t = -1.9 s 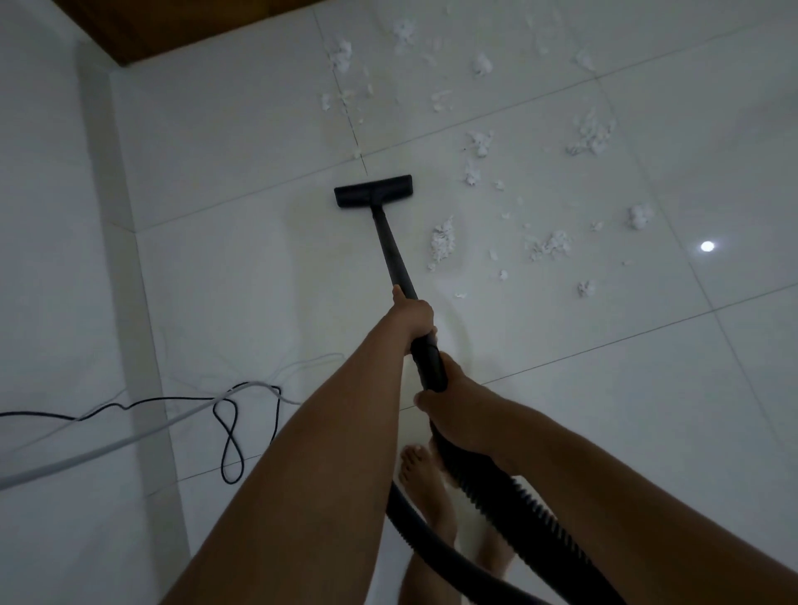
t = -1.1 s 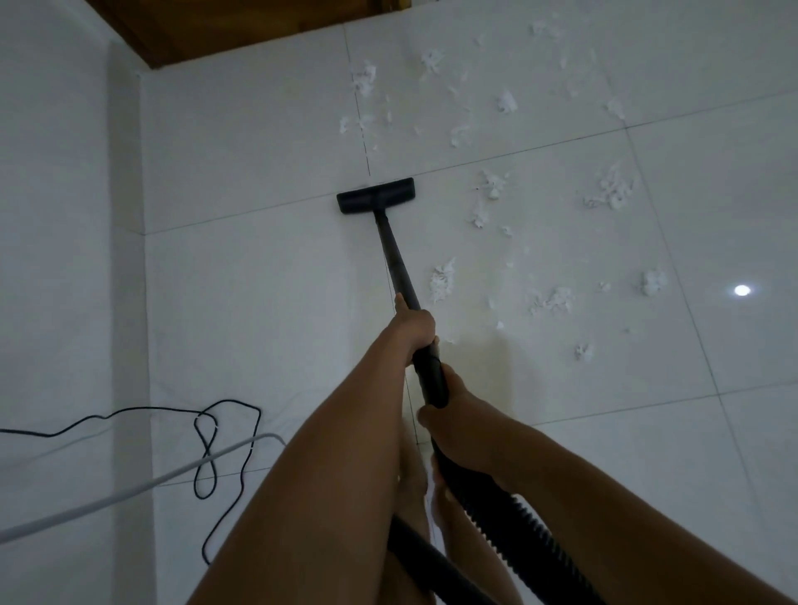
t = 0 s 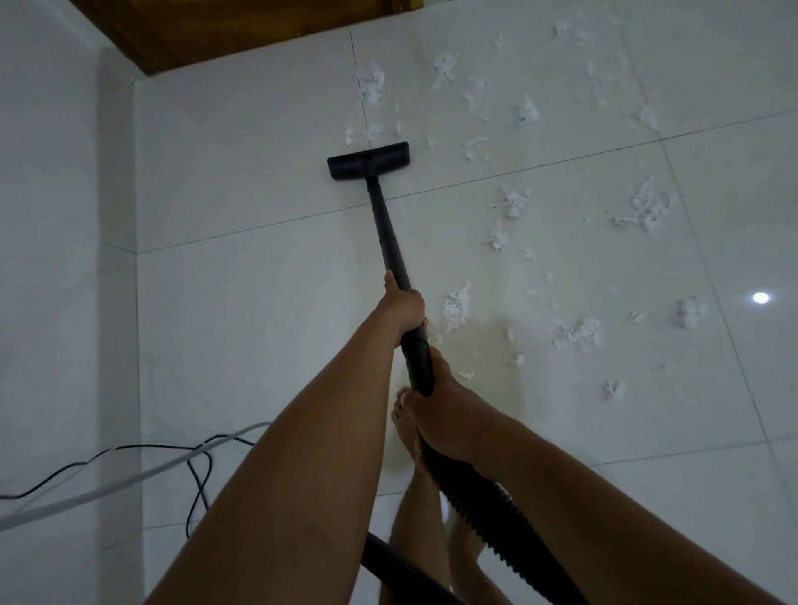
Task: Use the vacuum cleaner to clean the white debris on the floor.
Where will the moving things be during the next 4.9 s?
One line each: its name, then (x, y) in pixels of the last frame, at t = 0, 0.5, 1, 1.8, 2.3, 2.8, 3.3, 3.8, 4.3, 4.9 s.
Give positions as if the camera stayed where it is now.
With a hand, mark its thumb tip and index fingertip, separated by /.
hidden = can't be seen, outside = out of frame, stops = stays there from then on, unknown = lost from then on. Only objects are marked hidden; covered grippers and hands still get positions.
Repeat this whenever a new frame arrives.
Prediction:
black vacuum wand with floor nozzle and hose: (394, 263) (395, 293) (375, 241) (355, 172) (350, 141) (342, 116) (337, 99) (342, 102) (346, 86) outside
left hand: (412, 298)/(386, 271) (415, 337)/(388, 302) (395, 285)/(373, 259) (375, 218)/(357, 199) (369, 188)/(351, 169) (360, 163)/(343, 145) (357, 150)/(340, 129) (364, 164)/(348, 142) (374, 155)/(352, 128) (336, 39)/(324, 35)
right hand: (411, 393)/(416, 336) (412, 443)/(426, 379) (379, 368)/(403, 319) (350, 283)/(372, 244) (345, 238)/(367, 206) (332, 202)/(356, 176) (324, 179)/(344, 156) (332, 179)/(353, 161) (346, 160)/(361, 138) (291, 7)/(307, 12)

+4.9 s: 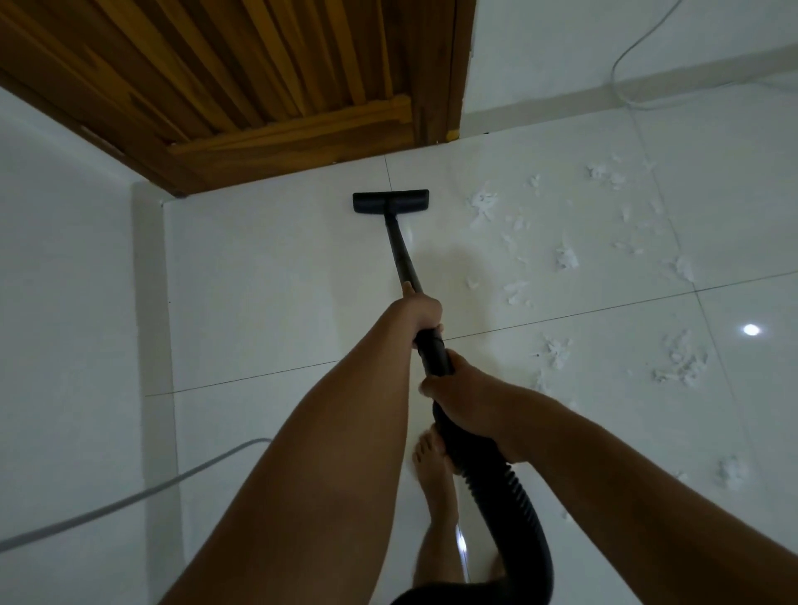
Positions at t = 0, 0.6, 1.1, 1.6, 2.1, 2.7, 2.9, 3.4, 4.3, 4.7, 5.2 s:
black vacuum wand with floor nozzle and hose: (409, 277) (398, 230) (404, 236) (421, 298) (479, 441) outside outside outside outside outside outside
left hand: (428, 316)/(406, 285) (416, 269)/(396, 242) (418, 270)/(400, 246) (437, 333)/(419, 307) (489, 461)/(460, 419) outside/(485, 555) outside outside outside outside outside
right hand: (423, 388)/(423, 353) (408, 326)/(412, 301) (411, 335)/(419, 307) (435, 416)/(446, 376) outside/(509, 548) outside outside outside outside outside outside

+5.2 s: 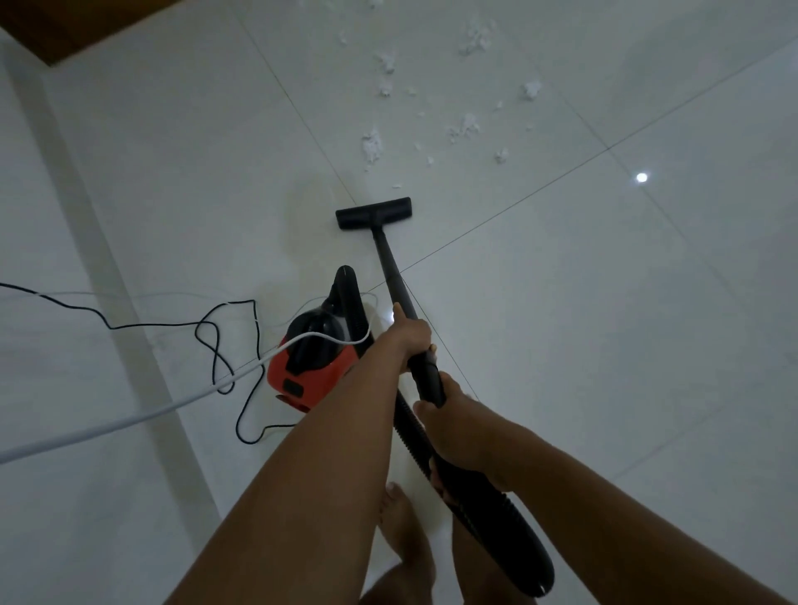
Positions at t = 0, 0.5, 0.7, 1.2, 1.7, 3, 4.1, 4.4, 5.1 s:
black vacuum wand with floor nozzle and hose: (399, 292) (402, 256) (402, 242) (395, 205) (380, 158) (372, 85) (343, 0) outside outside
left hand: (420, 333)/(395, 302) (424, 294)/(399, 272) (421, 280)/(397, 259) (416, 245)/(392, 228) (403, 201)/(380, 189) (398, 134)/(374, 129) (365, 50)/(343, 49) (346, 22)/(328, 23) outside
right hand: (412, 403)/(422, 378) (417, 358)/(433, 335) (424, 340)/(434, 316) (417, 289)/(424, 266) (400, 224)/(411, 211) (397, 129)/(406, 121) (366, 22)/(372, 23) outside outside

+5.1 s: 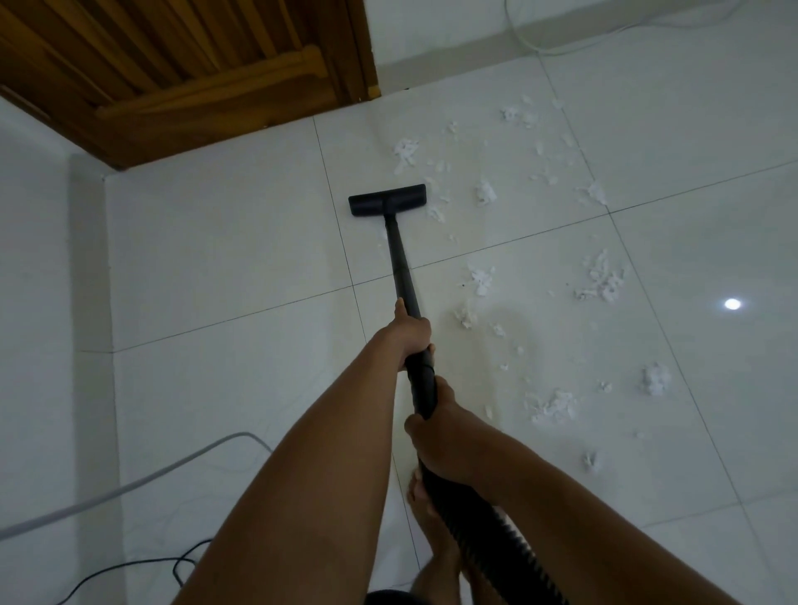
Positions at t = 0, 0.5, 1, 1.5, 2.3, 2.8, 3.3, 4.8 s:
black vacuum wand with floor nozzle and hose: (405, 287) (404, 255) (386, 194) (378, 159) (375, 133) (377, 141) (386, 158) (366, 94)
left hand: (422, 328)/(399, 299) (423, 299)/(400, 275) (403, 240)/(385, 220) (396, 207)/(379, 190) (391, 182)/(375, 165) (395, 193)/(379, 177) (404, 212)/(386, 194) (386, 151)/(379, 149)
right hand: (419, 413)/(431, 367) (418, 370)/(428, 330) (383, 290)/(395, 258) (371, 245)/(386, 222) (365, 211)/(379, 193) (366, 227)/(384, 204) (382, 249)/(398, 224) (347, 143)/(368, 148)

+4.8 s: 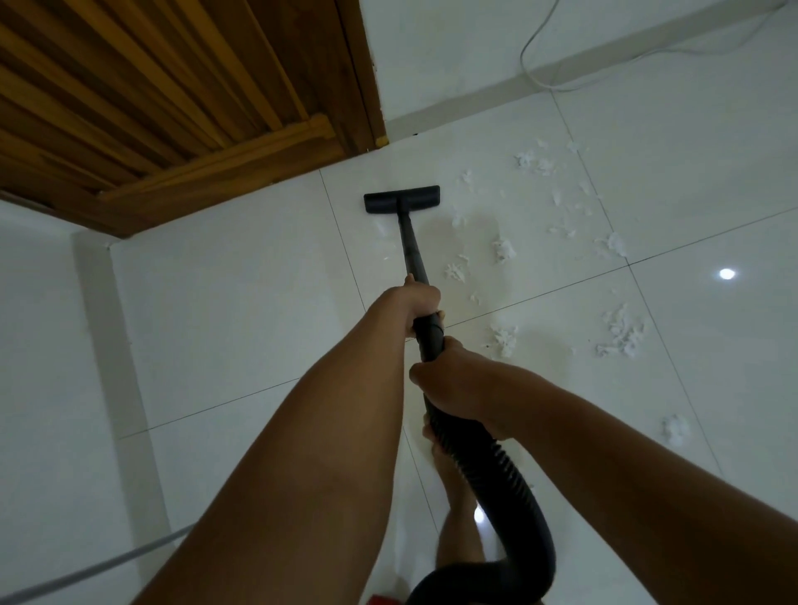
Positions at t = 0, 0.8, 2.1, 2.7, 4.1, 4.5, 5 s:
black vacuum wand with floor nozzle and hose: (415, 266) (423, 302) (477, 570) outside outside outside outside
left hand: (432, 303)/(420, 284) (432, 329)/(414, 302) (482, 581)/(458, 531) outside outside outside outside
right hand: (422, 379)/(432, 349) (416, 415)/(427, 370) outside outside outside outside outside

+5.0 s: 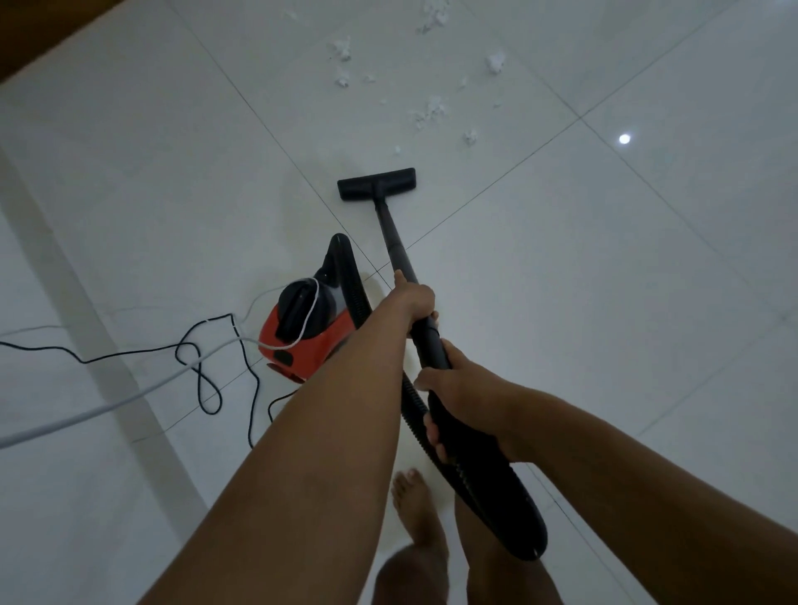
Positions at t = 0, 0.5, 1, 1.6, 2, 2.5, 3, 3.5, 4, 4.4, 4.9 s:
black vacuum wand with floor nozzle and hose: (399, 258) (396, 235) (385, 236) (391, 236) (392, 222) (392, 169) (380, 118) (365, 62) (351, 30) (345, 16) outside
left hand: (422, 299)/(397, 270) (413, 271)/(389, 247) (401, 271)/(383, 250) (404, 271)/(386, 249) (411, 263)/(391, 242) (410, 206)/(389, 189) (400, 160)/(380, 148) (389, 119)/(361, 103) (374, 84)/(350, 70) (369, 69)/(343, 54) (365, 37)/(344, 32)
right hand: (417, 380)/(414, 341) (409, 346)/(411, 310) (391, 341)/(396, 317) (403, 335)/(407, 317) (407, 328)/(414, 291) (412, 267)/(416, 225) (400, 192)/(407, 168) (385, 130)/(390, 104) (371, 93)/(376, 71) (365, 73)/(374, 58) (358, 32)/(368, 32)

